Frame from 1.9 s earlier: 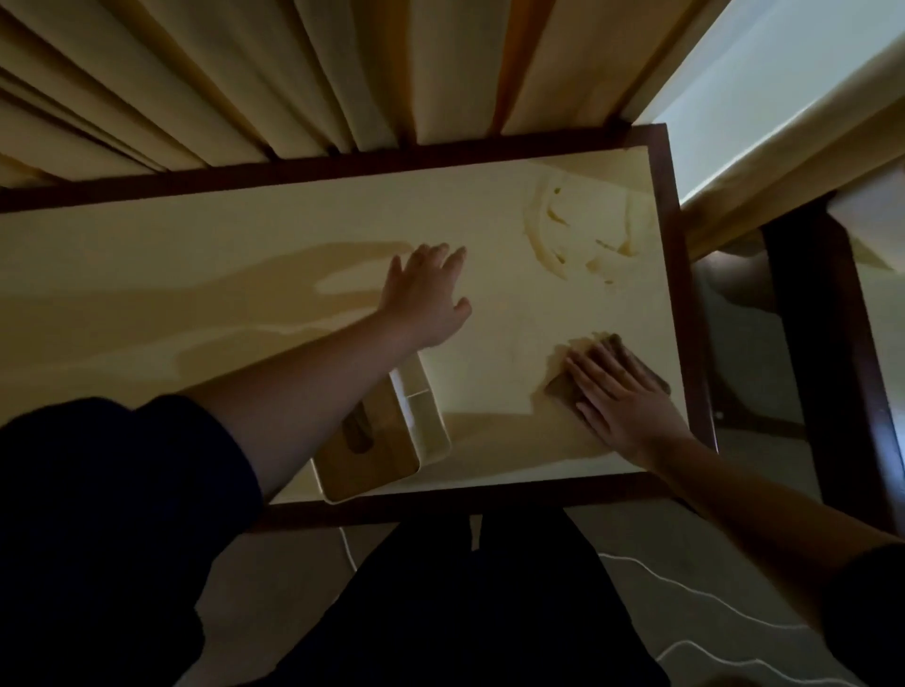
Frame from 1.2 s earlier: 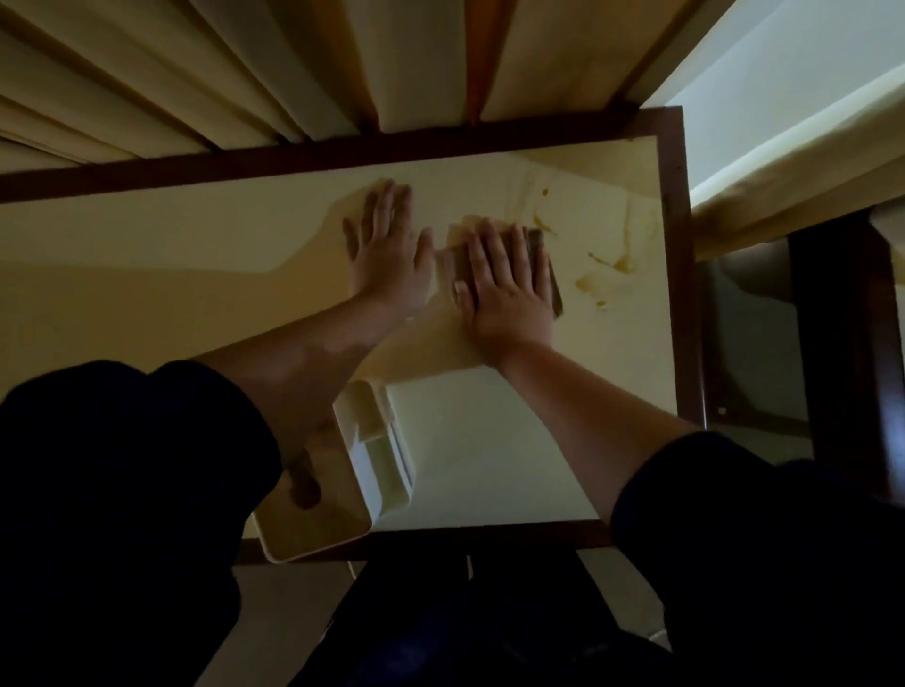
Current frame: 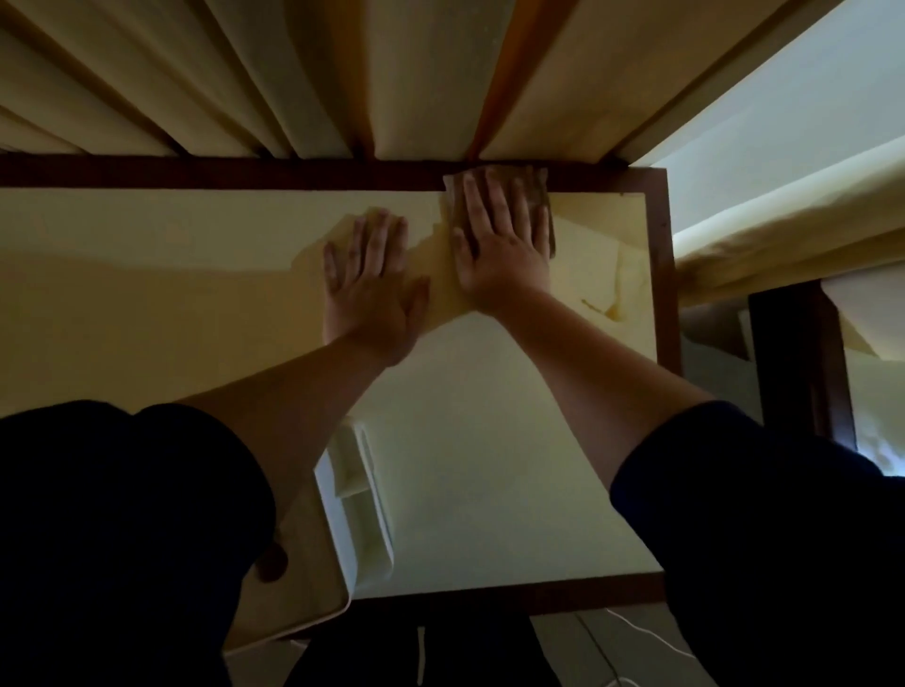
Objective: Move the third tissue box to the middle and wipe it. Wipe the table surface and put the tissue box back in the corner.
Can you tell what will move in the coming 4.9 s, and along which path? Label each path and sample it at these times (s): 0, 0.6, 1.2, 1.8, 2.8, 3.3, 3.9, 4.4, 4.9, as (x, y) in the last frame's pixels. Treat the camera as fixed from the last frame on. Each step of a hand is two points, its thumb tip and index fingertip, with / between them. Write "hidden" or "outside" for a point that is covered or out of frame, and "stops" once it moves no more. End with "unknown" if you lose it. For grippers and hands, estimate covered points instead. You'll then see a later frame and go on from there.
folded brown cloth: (498, 212) (638, 217) (632, 369) (566, 332) (621, 257) (479, 436) (445, 479) (523, 503) (547, 548)
left hand: (420, 278)/(394, 222) (418, 277)/(391, 219) (418, 278)/(392, 219) (420, 278)/(393, 221) (423, 274)/(394, 218) (420, 277)/(393, 223) (419, 278)/(392, 223) (415, 266)/(395, 228) (242, 485)/(252, 463)
right hand: (458, 230)/(475, 178) (605, 217)/(639, 177) (585, 379)/(626, 338) (523, 346)/(551, 296) (571, 259)/(611, 222) (462, 482)/(449, 427) (422, 534)/(409, 474) (478, 537)/(490, 476) (383, 525)/(406, 441)

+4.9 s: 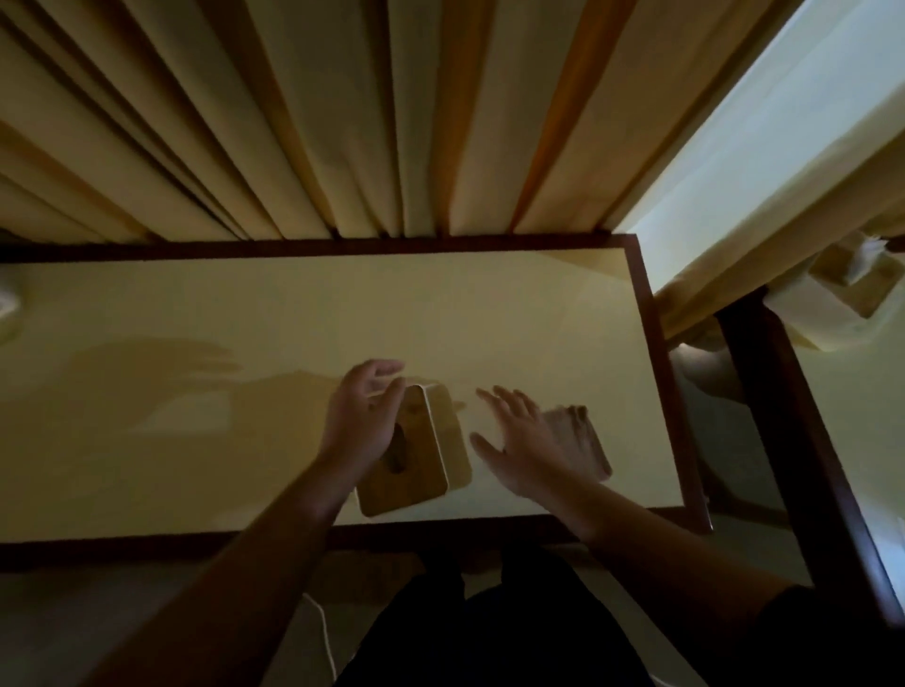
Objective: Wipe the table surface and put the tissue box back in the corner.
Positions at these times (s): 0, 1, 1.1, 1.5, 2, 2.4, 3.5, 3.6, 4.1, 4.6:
white tissue box with wooden lid: (413, 449) (460, 467) (460, 468) (464, 470) (479, 472) (479, 477) stops
left hand: (400, 378)/(404, 368) (417, 441)/(417, 430) (429, 449)/(434, 454) (435, 479)/(432, 481) (486, 485)/(471, 464) (451, 499)/(462, 468) (457, 463)/(458, 456) (474, 466)/(458, 456) (469, 458)/(471, 445) (445, 438)/(448, 430)
right hand: (471, 432)/(481, 384) (487, 455)/(506, 413) (487, 454)/(507, 413) (491, 458)/(505, 418) (512, 458)/(515, 409) (480, 459)/(478, 442) (493, 437)/(497, 428) (497, 444)/(492, 431) (497, 462)/(490, 452) (499, 446)/(486, 432)

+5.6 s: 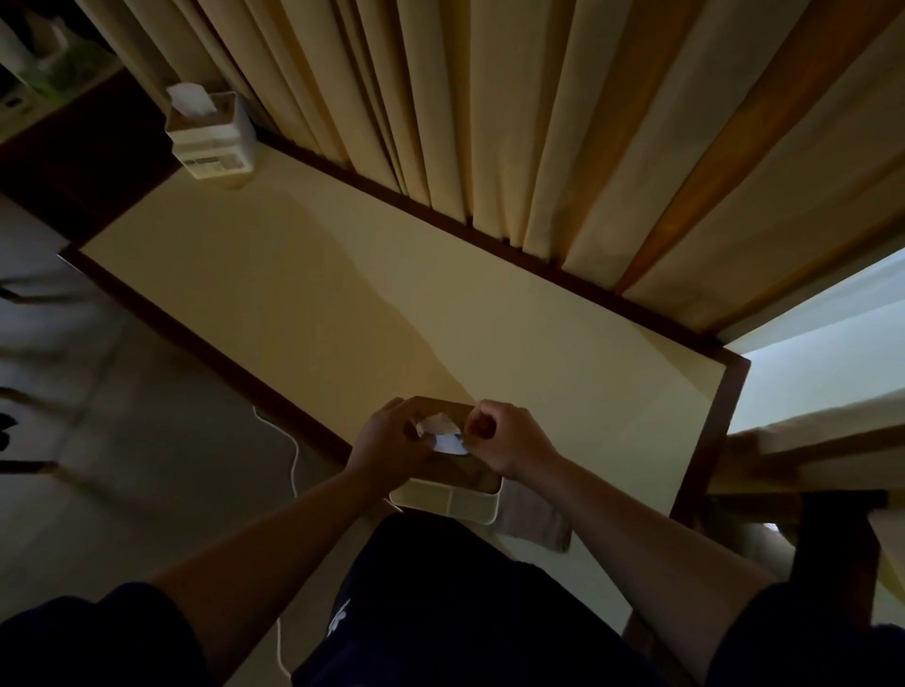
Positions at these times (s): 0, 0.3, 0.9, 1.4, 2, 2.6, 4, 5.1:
white tissue: (443, 433) (444, 448) (454, 462) (452, 429) (457, 411) (460, 422) (462, 430) (457, 434)
left hand: (430, 435)/(432, 415) (429, 456)/(427, 444) (448, 469)/(451, 459) (440, 420)/(445, 416) (472, 471)/(443, 428) (447, 447)/(447, 414) (449, 440)/(450, 416) (431, 439)/(424, 434)
right hand: (465, 440)/(468, 438) (471, 457)/(464, 449) (470, 430)/(485, 457) (450, 455)/(456, 457) (462, 419)/(465, 435) (477, 429)/(462, 435) (450, 442)/(477, 434) (463, 444)/(478, 434)

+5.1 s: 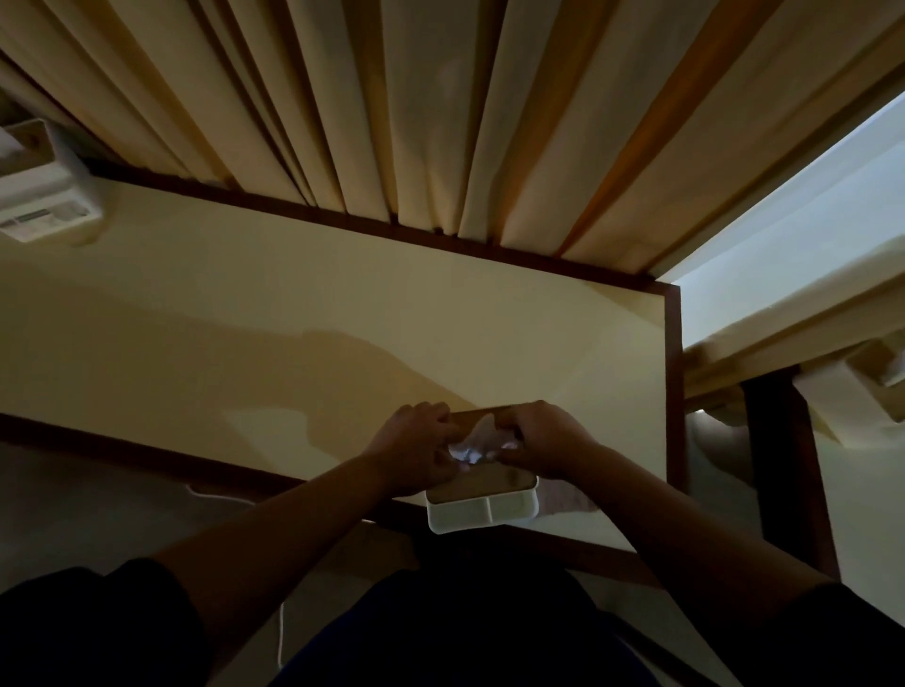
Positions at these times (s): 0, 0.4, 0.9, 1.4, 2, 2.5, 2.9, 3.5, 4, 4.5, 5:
folded brown cloth: (563, 496) (563, 496) (563, 496) (563, 496) (563, 496) (563, 496) (555, 475) (548, 467) (512, 388) (567, 412) (478, 493)
white tissue box with wooden lid: (481, 472) (483, 472) (478, 468) (513, 424) (638, 315) (648, 307) stops
white tissue: (481, 442) (475, 448) (481, 444) (528, 398) (661, 293) (672, 287) stops
left hand: (460, 458)/(445, 454) (464, 450)/(456, 448) (450, 508)/(435, 407) (486, 454)/(485, 354) (604, 305)/(647, 249) (555, 385)/(546, 345) (536, 456)/(523, 441) (481, 450)/(458, 421) (373, 440)/(349, 405) stops
right hand: (489, 450)/(496, 434) (494, 446)/(501, 438) (502, 472)/(503, 391) (561, 467)/(564, 367) (655, 336)/(702, 295) (630, 411)/(624, 381) (582, 445)/(585, 434) (542, 501)/(523, 460) (482, 403)/(500, 365) (538, 419)/(558, 385) (446, 509)/(460, 463)

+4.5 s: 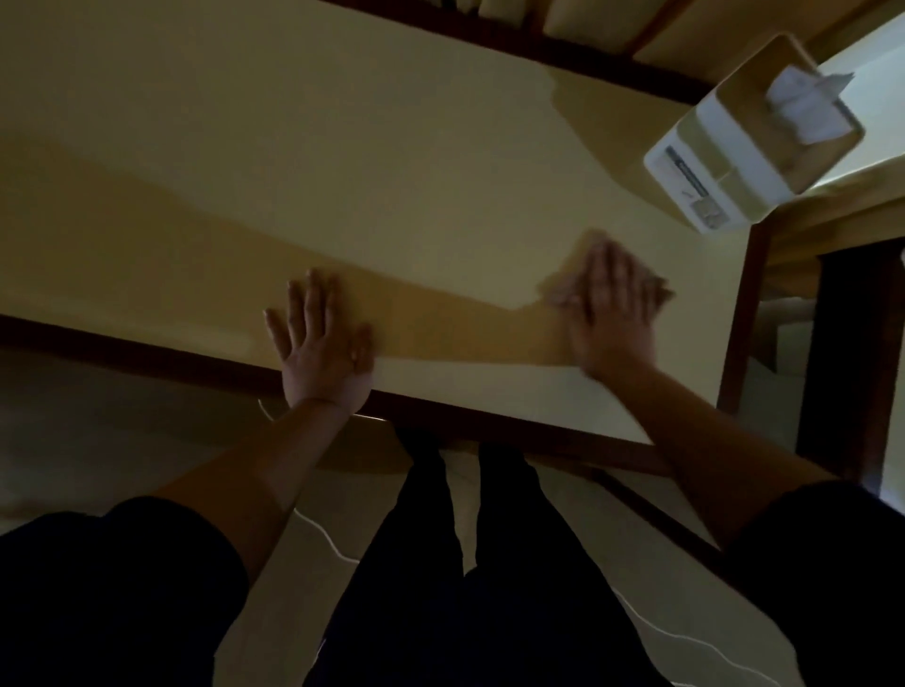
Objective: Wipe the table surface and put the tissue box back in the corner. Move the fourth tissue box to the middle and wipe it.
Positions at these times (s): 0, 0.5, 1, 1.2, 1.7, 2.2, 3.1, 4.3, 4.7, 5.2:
folded brown cloth: (614, 290) (497, 386) (500, 399) (499, 394) (448, 233) outside outside outside stops
left hand: (361, 325)/(326, 279) (368, 323)/(326, 278) (480, 368)/(486, 349) (479, 366)/(483, 353) (399, 212)/(383, 225) unknown
right hand: (575, 300)/(604, 255) (459, 407)/(477, 354) (526, 388)/(537, 389) (530, 388)/(537, 388) (513, 221)/(517, 241) outside outside outside outside outside

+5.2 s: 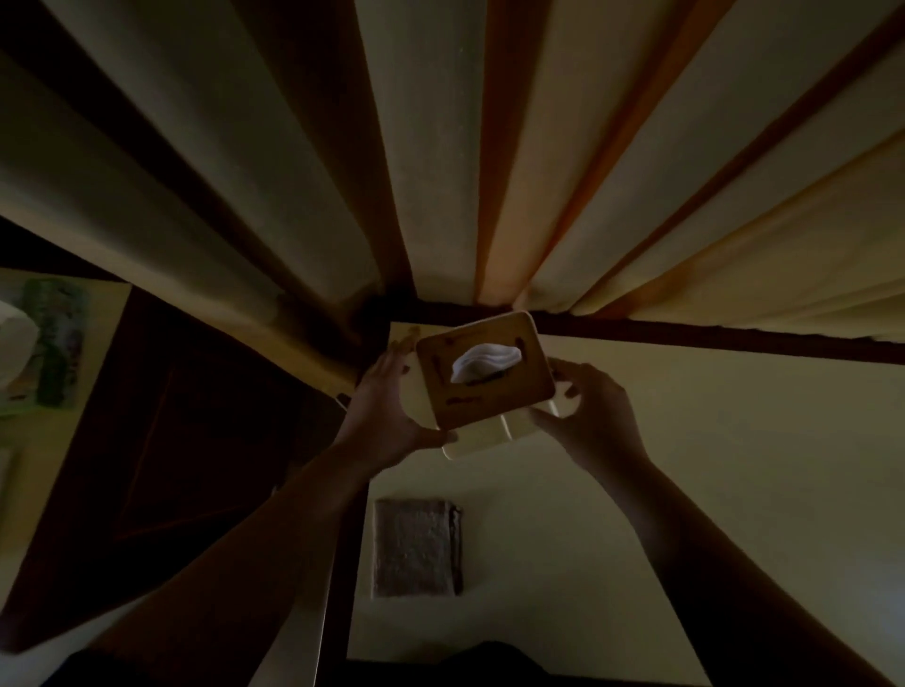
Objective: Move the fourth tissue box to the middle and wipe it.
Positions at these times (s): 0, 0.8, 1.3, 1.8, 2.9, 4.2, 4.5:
folded brown cloth: (417, 547) (417, 547) (418, 537) (426, 565) (635, 557) (613, 556) (617, 560)
white tissue box with wooden lid: (488, 382) (580, 516) (584, 517) (584, 517) (589, 517) (569, 500) (575, 505)
white tissue: (485, 363) (591, 506) (591, 506) (591, 506) (600, 510) hidden hidden
left hand: (457, 438)/(415, 336) (486, 559)/(472, 447) (396, 537)/(385, 515) (419, 572)/(417, 565) (624, 555)/(620, 524) (602, 533)/(567, 530) (615, 506)/(591, 489)
right hand: (525, 411)/(543, 366) (593, 562)/(619, 513) (433, 601)/(432, 557) (429, 605)/(436, 544) (684, 568)/(688, 563) (641, 560)/(636, 548) (646, 558)/(638, 555)

